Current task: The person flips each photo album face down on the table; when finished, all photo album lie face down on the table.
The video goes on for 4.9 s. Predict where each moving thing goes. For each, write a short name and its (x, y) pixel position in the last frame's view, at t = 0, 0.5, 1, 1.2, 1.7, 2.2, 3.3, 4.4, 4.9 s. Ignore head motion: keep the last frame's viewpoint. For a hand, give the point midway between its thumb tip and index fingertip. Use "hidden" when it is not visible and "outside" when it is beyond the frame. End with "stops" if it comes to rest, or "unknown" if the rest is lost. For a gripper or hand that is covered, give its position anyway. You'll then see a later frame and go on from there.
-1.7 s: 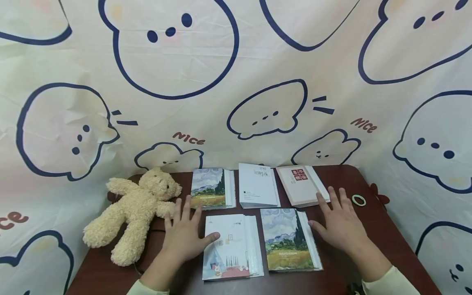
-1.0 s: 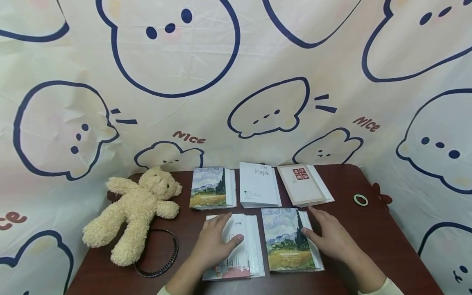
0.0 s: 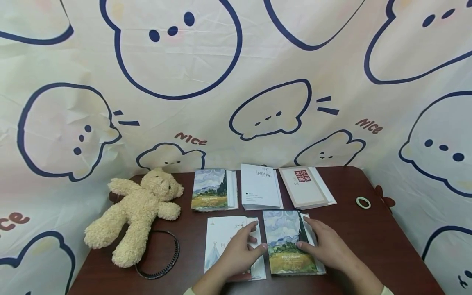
landscape painting photo album with green spine: (291, 242) (291, 242) (291, 242) (290, 242) (289, 241) (285, 239) (276, 237) (272, 235) (276, 235)
left hand: (258, 233) (266, 237) (264, 237) (264, 238) (264, 239) (261, 237) (259, 235) (262, 228) (265, 227)
right hand: (295, 230) (293, 235) (292, 237) (292, 237) (289, 237) (286, 236) (276, 234) (271, 233) (276, 229)

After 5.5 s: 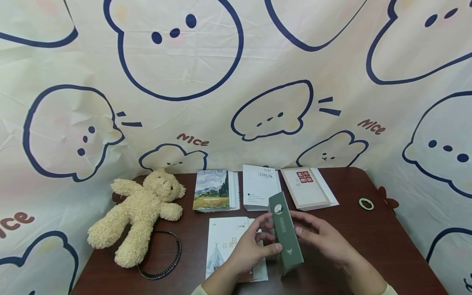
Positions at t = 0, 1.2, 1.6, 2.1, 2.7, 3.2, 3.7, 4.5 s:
landscape painting photo album with green spine: (284, 236) (294, 235) (299, 237) (301, 239) (299, 241) (297, 242) stops
left hand: (273, 228) (282, 246) (283, 250) (283, 251) (282, 250) (280, 250) (279, 249) (267, 241)
right hand: (287, 220) (304, 220) (311, 220) (317, 224) (317, 231) (314, 235) (312, 235) (296, 227)

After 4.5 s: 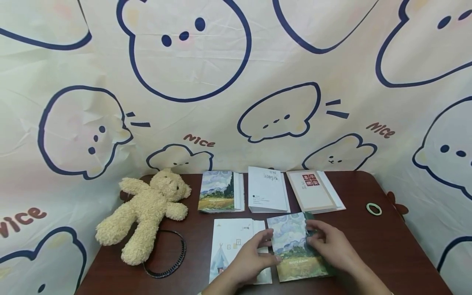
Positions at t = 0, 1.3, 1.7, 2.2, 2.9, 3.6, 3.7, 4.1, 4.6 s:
white teepee photo album with blue spine: (240, 251) (240, 251) (240, 251) (240, 251) (238, 251) (236, 252) (235, 253) (231, 253) (225, 252)
left hand: (272, 243) (237, 231) (227, 230) (217, 232) (213, 238) (208, 239) (207, 239) (202, 240) (195, 238)
right hand: (301, 231) (256, 233) (246, 236) (240, 241) (240, 246) (240, 247) (239, 247) (236, 247) (232, 246)

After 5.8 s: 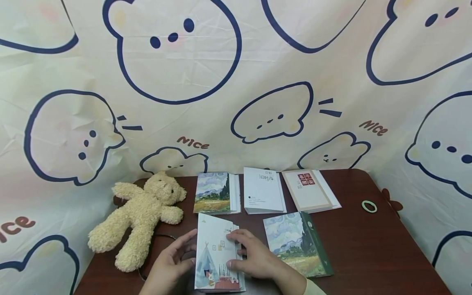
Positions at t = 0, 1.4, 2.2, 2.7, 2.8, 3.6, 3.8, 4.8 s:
white teepee photo album with blue spine: (218, 252) (218, 252) (215, 251) (216, 250) (217, 250) (229, 249) (232, 249) (240, 249)
left hand: (193, 244) (198, 242) (201, 237) (204, 236) (206, 236) (218, 235) (221, 236) (228, 245)
right hand: (222, 249) (219, 250) (216, 249) (217, 246) (218, 245) (231, 232) (234, 232) (250, 230)

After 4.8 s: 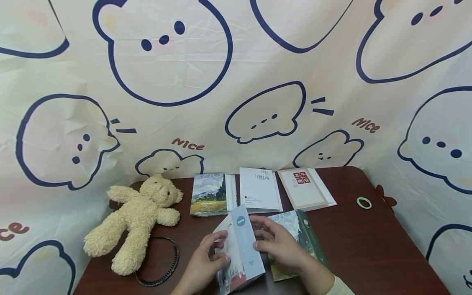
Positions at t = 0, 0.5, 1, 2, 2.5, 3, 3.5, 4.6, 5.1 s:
white teepee photo album with blue spine: (237, 249) (238, 251) (238, 252) (232, 254) stops
left hand: (225, 245) (225, 247) (222, 248) (212, 244) (211, 243) (211, 240) (205, 233) (190, 213) (190, 207)
right hand: (246, 230) (252, 232) (254, 235) (250, 242) (249, 244) (247, 243) (237, 232) (216, 210) (213, 207)

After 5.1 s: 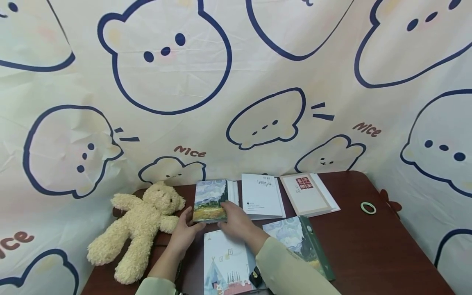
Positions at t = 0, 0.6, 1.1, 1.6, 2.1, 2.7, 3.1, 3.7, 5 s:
landscape painting photo album with green spine: (214, 201) (214, 201) (210, 202) (206, 201) (203, 199) (201, 197) (200, 196) (198, 196) (207, 196)
left hand: (192, 214) (194, 212) (188, 212) (185, 210) (184, 205) (185, 202) (188, 201) (189, 199) (198, 203)
right hand: (215, 213) (216, 215) (212, 215) (210, 213) (206, 213) (203, 214) (200, 213) (198, 213) (208, 195)

